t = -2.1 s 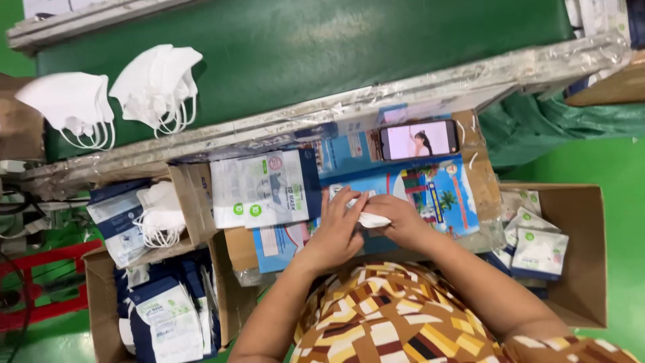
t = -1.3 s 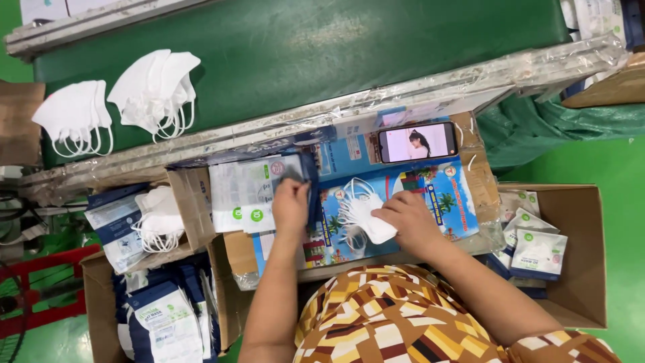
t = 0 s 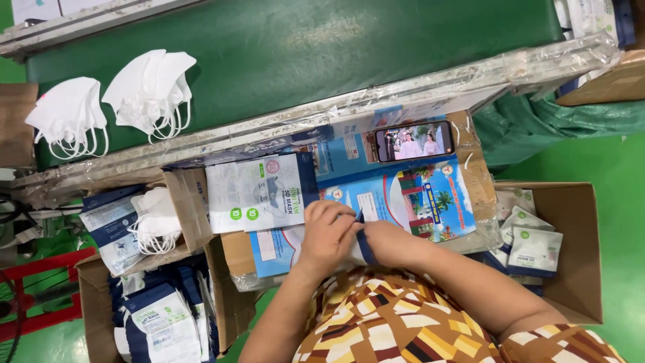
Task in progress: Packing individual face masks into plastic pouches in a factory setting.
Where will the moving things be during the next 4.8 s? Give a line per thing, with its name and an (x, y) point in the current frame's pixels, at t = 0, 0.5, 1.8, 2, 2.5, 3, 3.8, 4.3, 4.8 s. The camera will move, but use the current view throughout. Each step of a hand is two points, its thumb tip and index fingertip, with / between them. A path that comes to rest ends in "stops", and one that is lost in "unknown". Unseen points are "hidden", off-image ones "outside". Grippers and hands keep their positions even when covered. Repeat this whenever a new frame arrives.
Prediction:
stack of white face masks: (150, 90) (150, 90) (150, 90) (150, 90) (188, 59) (330, 203) (356, 214) (371, 213) (361, 192)
white and navy plastic pouch: (338, 242) (344, 233) (549, 242) (529, 246) stops
left hand: (359, 225)/(354, 222) (343, 225)/(336, 216) (343, 230)/(342, 217) (292, 191)/(283, 176) (207, 84)/(196, 61) (329, 222)/(322, 191) (345, 226)/(348, 185) (319, 203)/(315, 180) (307, 192)/(300, 180)
right hand: (360, 250)/(354, 245) (360, 236)/(351, 214) (564, 261)/(563, 264) (556, 226)/(564, 223) (377, 222)/(372, 214) (351, 213)/(348, 197) (349, 237)/(349, 197) (385, 227)/(370, 212) (382, 211)/(370, 192)

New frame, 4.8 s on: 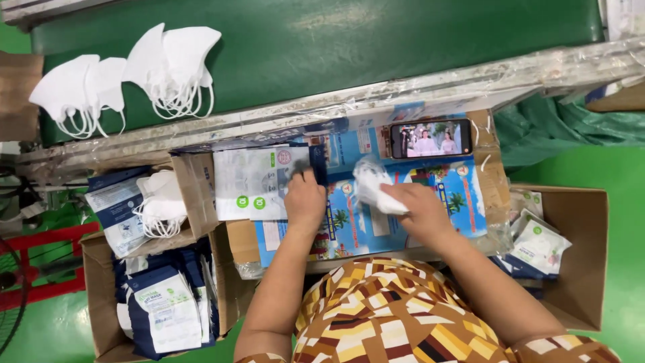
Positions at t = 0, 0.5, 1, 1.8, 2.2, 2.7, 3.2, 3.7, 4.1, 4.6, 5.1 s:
stack of white face masks: (378, 190) (342, 216) (364, 205) hidden hidden hidden hidden hidden hidden hidden hidden
stack of white face masks: (172, 67) (172, 67) (172, 67) (172, 67) (172, 67) (172, 67) (172, 67) (172, 67) (172, 67) (255, 34) (343, 206)
white and navy plastic pouch: (287, 183) (323, 188) (315, 195) (341, 221) (360, 234) (370, 233) (567, 195) (557, 248) stops
left hand: (317, 184)/(310, 172) (333, 198)/(322, 199) (348, 210)/(342, 211) (328, 203)/(326, 205) (352, 228)/(353, 219) (347, 218)/(346, 215) (358, 212)/(357, 196) (364, 227)/(365, 211) (306, 143)/(294, 121) (266, 64)/(266, 26) (325, 219)/(330, 199)
right hand: (394, 209)/(383, 188) (348, 215)/(356, 193) (359, 225)/(351, 211) (357, 246)/(351, 229) (363, 226)/(358, 220) (382, 224)/(389, 218) (576, 229)/(563, 211) (579, 234)/(587, 227) (397, 232)/(394, 225) (375, 220)/(374, 212) (389, 205)/(368, 184)

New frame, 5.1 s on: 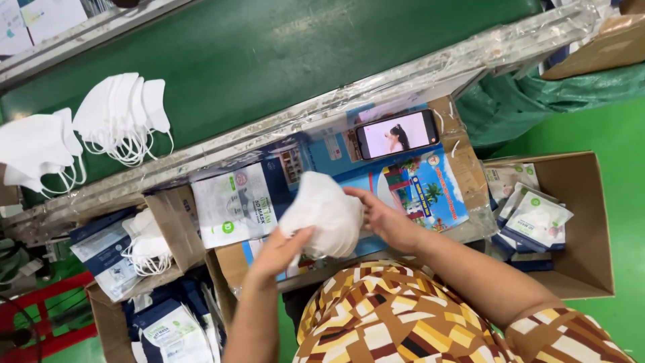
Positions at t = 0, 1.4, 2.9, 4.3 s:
stack of white face masks: (322, 217) (462, 227) (338, 212) hidden
white and navy plastic pouch: (242, 203) (236, 205) (293, 214) (333, 248)
left hand: (310, 231)/(313, 211) (283, 201)/(270, 184) (329, 224)/(322, 226) (326, 233)/(324, 228)
right hand: (365, 209)/(345, 191) (386, 223)/(377, 209) (339, 231)/(331, 219) (354, 234)/(356, 229)

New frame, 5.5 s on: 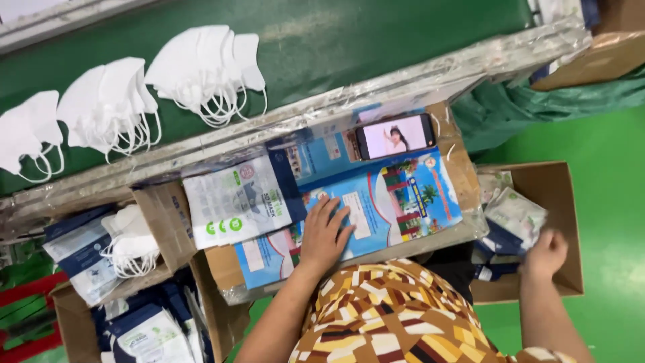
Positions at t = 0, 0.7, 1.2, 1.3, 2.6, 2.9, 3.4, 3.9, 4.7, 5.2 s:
stack of white face masks: (206, 70) (206, 70) (206, 70) (206, 70) (222, 77) (317, 216) (340, 206) (347, 219) (397, 224) (339, 210)
white and navy plastic pouch: (262, 191) (262, 191) (262, 191) (262, 191) (262, 191) (262, 191) (262, 191) (262, 191) (225, 212) (235, 209)
left hand: (352, 227)/(346, 209) (349, 229)/(342, 209) (349, 230)/(343, 208) (349, 229)/(344, 209) (212, 100)/(205, 78) (304, 221)/(301, 208) (332, 237)/(323, 195) (338, 229)/(337, 191) (279, 202)/(268, 188) (272, 189)/(263, 189)
right hand: (548, 228)/(548, 227) (341, 217)/(339, 211) (342, 217)/(340, 210) (342, 218)/(340, 210) (340, 217)/(338, 211) (342, 223)/(329, 193) (348, 233)/(353, 188) (343, 238)/(337, 211) (363, 227)/(353, 213) (359, 228)/(342, 206)

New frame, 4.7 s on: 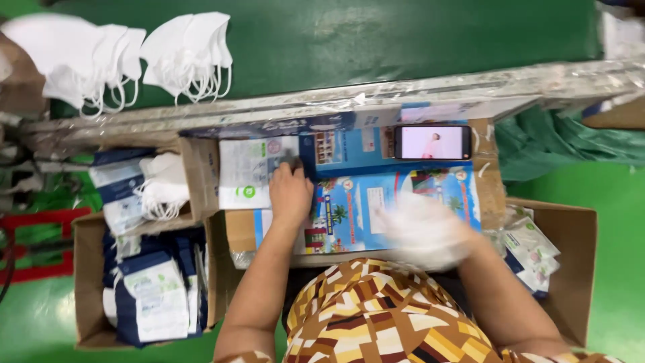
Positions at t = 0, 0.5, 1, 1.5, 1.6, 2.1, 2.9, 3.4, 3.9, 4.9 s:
stack of white face masks: (421, 228) (366, 202) (372, 200) (359, 209) (358, 211) hidden hidden hidden hidden hidden
stack of white face masks: (187, 53) (187, 53) (187, 53) (187, 53) (187, 53) (187, 53) (187, 53) (265, 18) (365, 193) (372, 210)
white and navy plastic pouch: (267, 171) (272, 173) (346, 185) (360, 233) (361, 231) (361, 224) (389, 220) (540, 257) stops
left hand: (308, 181)/(300, 165) (303, 167)/(295, 166) (343, 215)/(338, 215) (343, 201)/(339, 192) (338, 202)/(336, 200) (346, 210)/(341, 200) (345, 189)/(342, 176) (279, 59)/(270, 15) (347, 209)/(353, 195) (366, 214)/(365, 180)
right hand: (387, 223)/(379, 207) (381, 224)/(371, 198) (365, 208)/(371, 196) (356, 233)/(351, 220) (360, 233)/(354, 213) (366, 228)/(360, 217) (422, 223)/(421, 215) (558, 290)/(569, 295) (392, 216)/(396, 162) (358, 225)/(369, 186)

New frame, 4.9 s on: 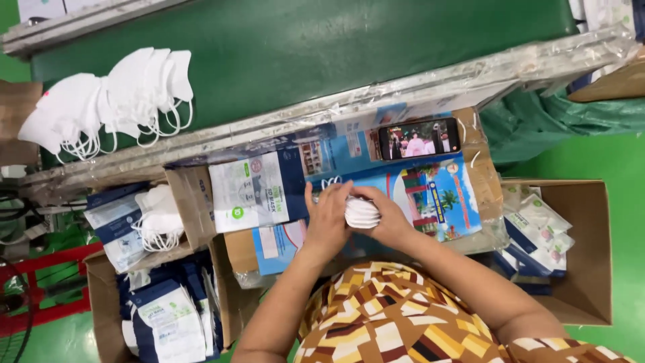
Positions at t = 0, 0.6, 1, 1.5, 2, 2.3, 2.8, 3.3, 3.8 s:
stack of white face masks: (360, 212) (380, 212) (345, 208) (356, 194) (351, 211) hidden hidden hidden hidden
white and navy plastic pouch: (258, 190) (245, 192) (243, 192) (300, 195) (340, 234) (327, 236) (344, 240) (354, 240) (540, 200)
left hand: (357, 215)/(349, 183) (294, 193)/(286, 187) (276, 178)/(269, 179) (339, 214)/(331, 216) (325, 206)/(322, 205) (329, 206)/(326, 206) (339, 230)/(337, 222) (336, 225)/(336, 221) (261, 109)/(222, 81)
right hand: (350, 228)/(355, 188) (391, 216)/(388, 197) (368, 228)/(352, 209) (348, 202)/(354, 191) (356, 227)/(348, 216) (350, 238)/(343, 226) (351, 238)/(341, 215) (359, 232)/(366, 226) (562, 218)/(551, 218)

